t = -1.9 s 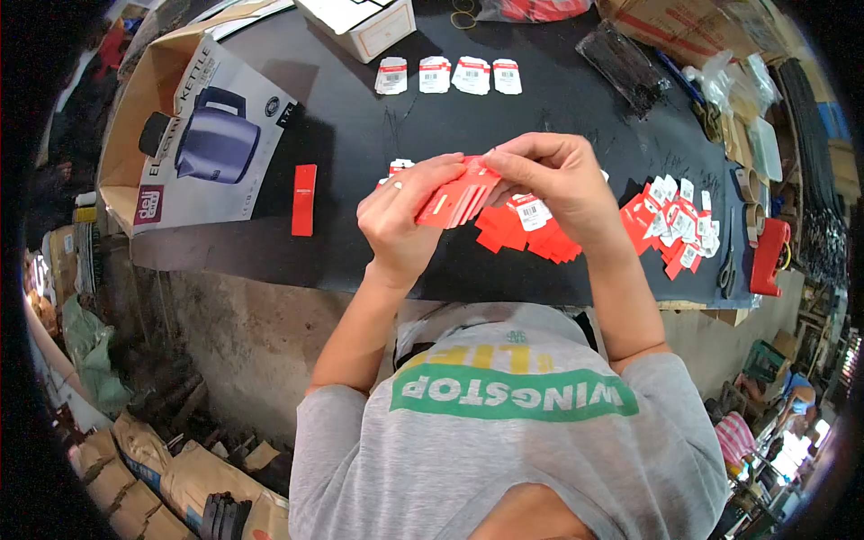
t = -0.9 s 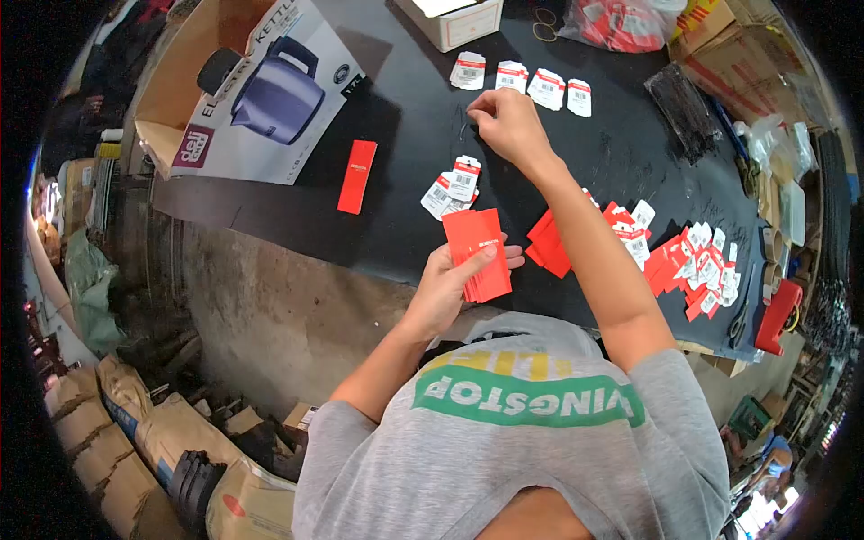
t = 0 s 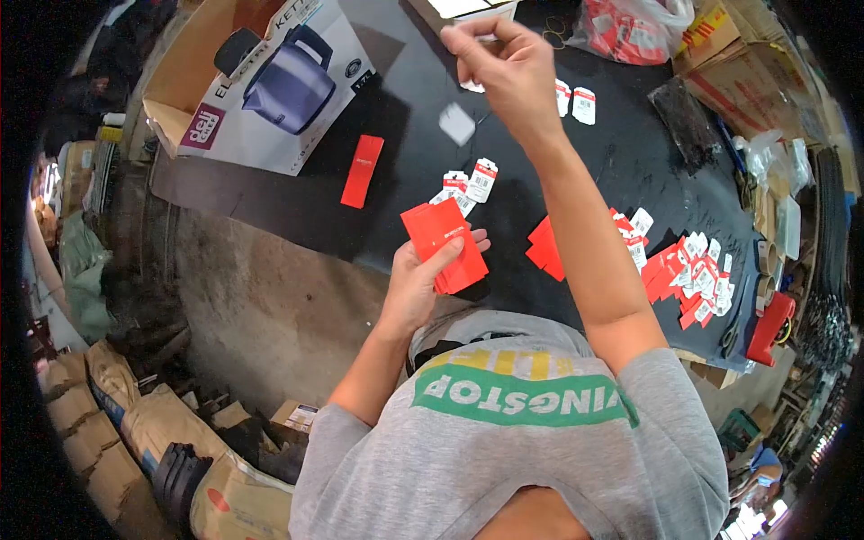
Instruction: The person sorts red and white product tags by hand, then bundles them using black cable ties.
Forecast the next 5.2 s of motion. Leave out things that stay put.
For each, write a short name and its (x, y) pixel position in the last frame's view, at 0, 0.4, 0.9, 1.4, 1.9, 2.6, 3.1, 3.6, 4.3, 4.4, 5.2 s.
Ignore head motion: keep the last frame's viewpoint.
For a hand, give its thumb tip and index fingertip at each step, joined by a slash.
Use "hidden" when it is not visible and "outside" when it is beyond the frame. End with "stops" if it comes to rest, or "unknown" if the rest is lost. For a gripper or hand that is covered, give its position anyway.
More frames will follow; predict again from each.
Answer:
stack of red tags: (444, 244) (429, 201) (501, 201) (555, 238) (477, 253) (448, 234) (433, 208) (472, 184) (539, 243) (525, 246) (449, 235)
white barcode tag with string: (456, 124) (506, 205) (546, 224) (630, 247) hidden hidden hidden hidden hidden hidden hidden
white barcode tag with string: (482, 180) (482, 180) (482, 180) (482, 180) (482, 180) (483, 181) (512, 135) (537, 216) (596, 219) (600, 218) hidden
left hand: (458, 236)/(466, 225) (455, 203)/(443, 188) (507, 197)/(505, 179) (571, 256)/(566, 239) (509, 259)/(502, 246) (473, 231)/(473, 217) (454, 205)/(456, 189) (498, 192)/(493, 179) (559, 263)/(555, 248) (550, 268)/(543, 255) (463, 227)/(474, 217)
right hand: (449, 35)/(452, 43) (494, 166)/(491, 139) (555, 184)/(544, 163) (651, 157)/(643, 163) (545, 133)/(547, 126) (482, 97)/(499, 101) (531, 70)/(530, 72) (523, 172)/(525, 147) (635, 158)/(627, 168) (632, 159)/(625, 170) (508, 125)/(509, 120)

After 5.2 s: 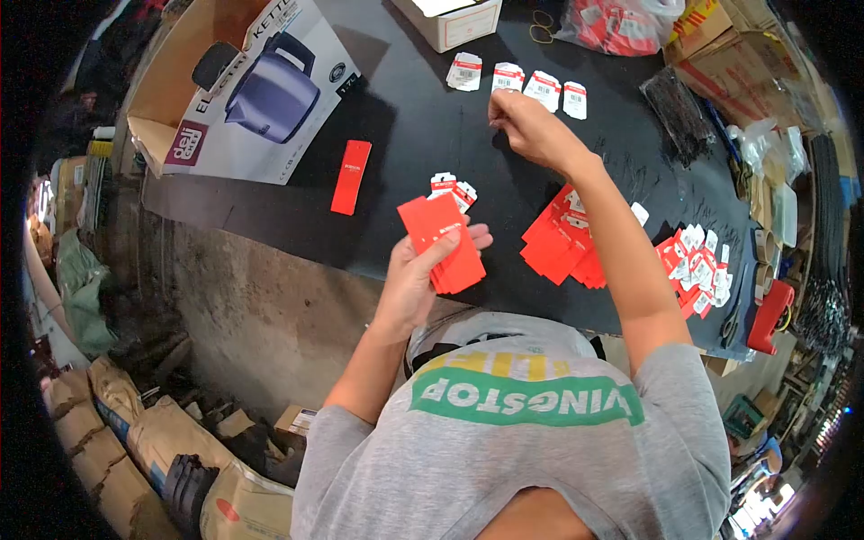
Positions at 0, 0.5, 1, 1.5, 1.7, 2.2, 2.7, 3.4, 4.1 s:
stack of red tags: (441, 240) (409, 214) (425, 190) (456, 199) (461, 203) (505, 216) (480, 237) (434, 211) (482, 198)
white barcode tag with string: (445, 189) (499, 96) (522, 218) (512, 268) (505, 247) (595, 204) (582, 200) hidden hidden
white barcode tag with string: hidden hidden hidden hidden hidden hidden (458, 201) (511, 178) (522, 215)
left hand: (454, 231)/(466, 221) (423, 205)/(426, 190) (455, 193)/(445, 181) (471, 201)/(470, 189) (475, 203)/(475, 192) (517, 218)/(520, 200) (510, 251)/(502, 238) (454, 209)/(456, 198) (491, 190)/(492, 173)
right hand: (497, 124)/(498, 118) (517, 88)/(521, 78) (503, 173)/(497, 171) (495, 197)/(493, 209) (504, 198)/(505, 208) (599, 157)/(580, 177) (594, 142)/(614, 142) (489, 112)/(494, 112) (533, 166)/(517, 154)

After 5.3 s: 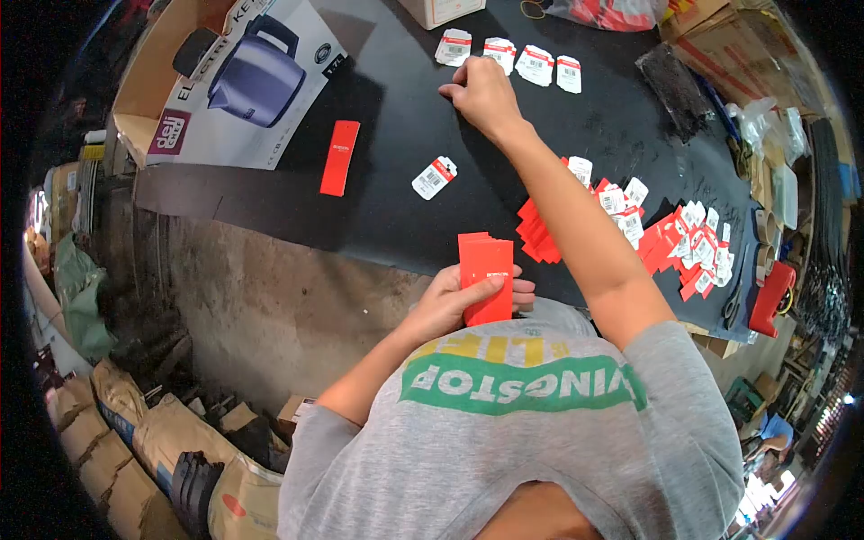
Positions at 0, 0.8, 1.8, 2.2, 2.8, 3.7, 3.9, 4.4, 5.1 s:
stack of red tags: (486, 277) (427, 166) (524, 230) (411, 167) stops
white barcode tag with string: (433, 177) (487, 189) (610, 204) hidden hidden hidden hidden hidden hidden
left hand: (502, 274)/(515, 270) (458, 169)/(448, 156) (552, 249)/(545, 234) (437, 173)/(424, 158) (574, 138)/(552, 123) (624, 176)/(598, 164) (616, 169)/(599, 161) (614, 149)/(605, 148) (595, 143)/(595, 146)
right hand: (444, 87)/(458, 83) (473, 149)/(470, 124) (634, 146)/(627, 153) (634, 139)/(627, 144) (642, 140)/(636, 146) (701, 164)/(693, 159) (704, 182)/(696, 178) (640, 156)/(644, 167) (616, 140)/(622, 133)

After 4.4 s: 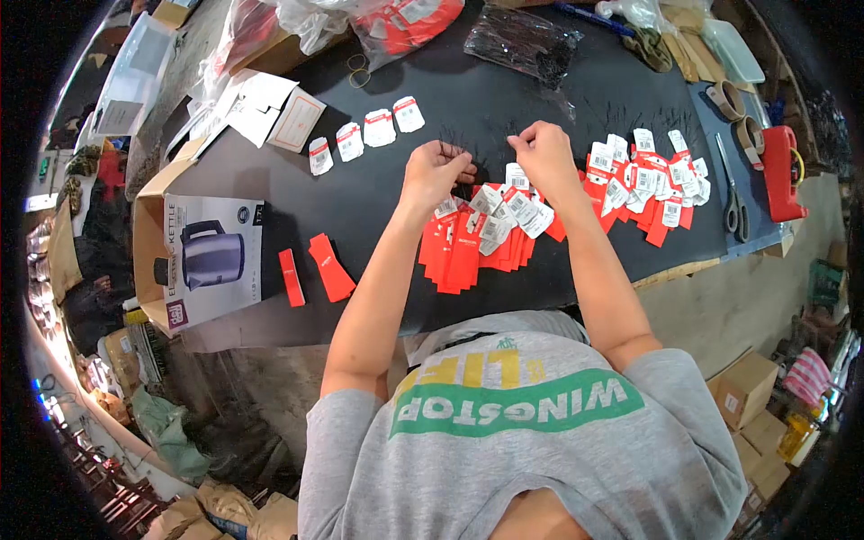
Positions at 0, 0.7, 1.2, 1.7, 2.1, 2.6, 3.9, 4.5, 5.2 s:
large bunch of strung red and white tags: (486, 234) (486, 234) (472, 230) (475, 228) (477, 229) (474, 227) (473, 178) (476, 182) (491, 191)
left hand: (468, 156)/(465, 158) (457, 158)/(462, 160) (436, 154)/(447, 151) (442, 137)/(457, 135) (436, 136)/(454, 131) (426, 136)/(443, 122) (473, 121)/(490, 122) (489, 119)/(507, 124) (489, 131)/(498, 130)
right hand: (507, 139)/(524, 143) (480, 140)/(484, 129) (481, 140)/(486, 137) (454, 149)/(460, 149) (450, 157)/(452, 152) (449, 153)/(451, 149) (515, 39)/outside (508, 90)/(451, 13) (491, 130)/(467, 91)

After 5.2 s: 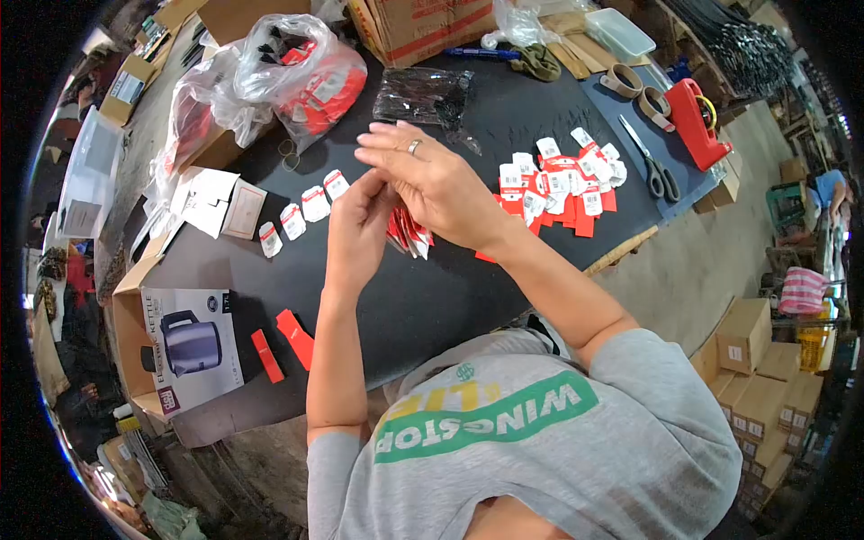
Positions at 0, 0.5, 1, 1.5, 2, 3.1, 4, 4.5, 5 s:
large bunch of strung red and white tags: (409, 231) (409, 226) (396, 251) (394, 254) (394, 254) (391, 251) (395, 246) (398, 246) (402, 239)
small bunch of strung red and white tags: (517, 197) (517, 197) (517, 197) (517, 197) (517, 197) (517, 197) (505, 207) (504, 206) (490, 191)
left hand: (393, 182)/(401, 179) (394, 188)/(391, 186) (372, 193)/(391, 199) (374, 201)/(395, 204) (371, 206)/(390, 205) (362, 204)/(384, 201) (372, 203)/(391, 203) (367, 203)/(388, 207) (378, 199)/(394, 192)
right hand: (391, 180)/(364, 154) (396, 171)/(379, 158) (548, 130)/(560, 138) (535, 123)/(559, 136) (493, 143)/(534, 136) (504, 139)/(510, 137) (492, 132)/(503, 128) (503, 128)/(506, 127) (509, 126)/(495, 86)

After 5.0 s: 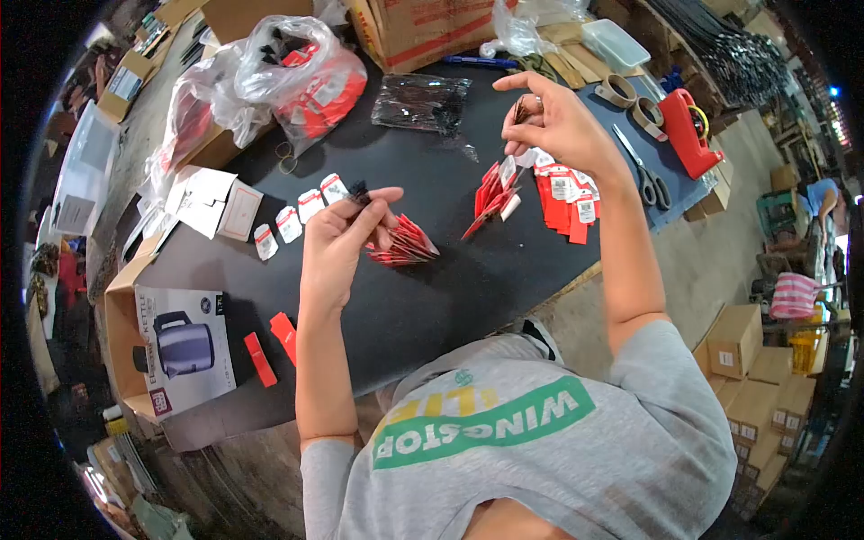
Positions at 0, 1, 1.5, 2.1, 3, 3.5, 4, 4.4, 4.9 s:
large bunch of strung red and white tags: (402, 242) (417, 233) (418, 220) (426, 220) (435, 216) (425, 193) (417, 199) (420, 181) (438, 193)
small bunch of strung red and white tags: (494, 194) (399, 230) hidden hidden hidden hidden hidden hidden hidden
left hand: (380, 202)/(395, 195) (406, 163)/(428, 176) (417, 160)/(433, 163) (435, 161)/(450, 162) (438, 155)/(451, 165) (427, 127)/(438, 128) (425, 133)/(440, 134) (422, 128)/(436, 134) (429, 133)/(441, 140)
right hand: (509, 133)/(496, 94) (412, 147)/(379, 107) (407, 96)/(377, 70) (412, 122)/(399, 111) (479, 146)/(403, 107) (450, 169)/(448, 153) (492, 127)/(496, 82) (459, 185)/(456, 164) (517, 146)/(508, 129)

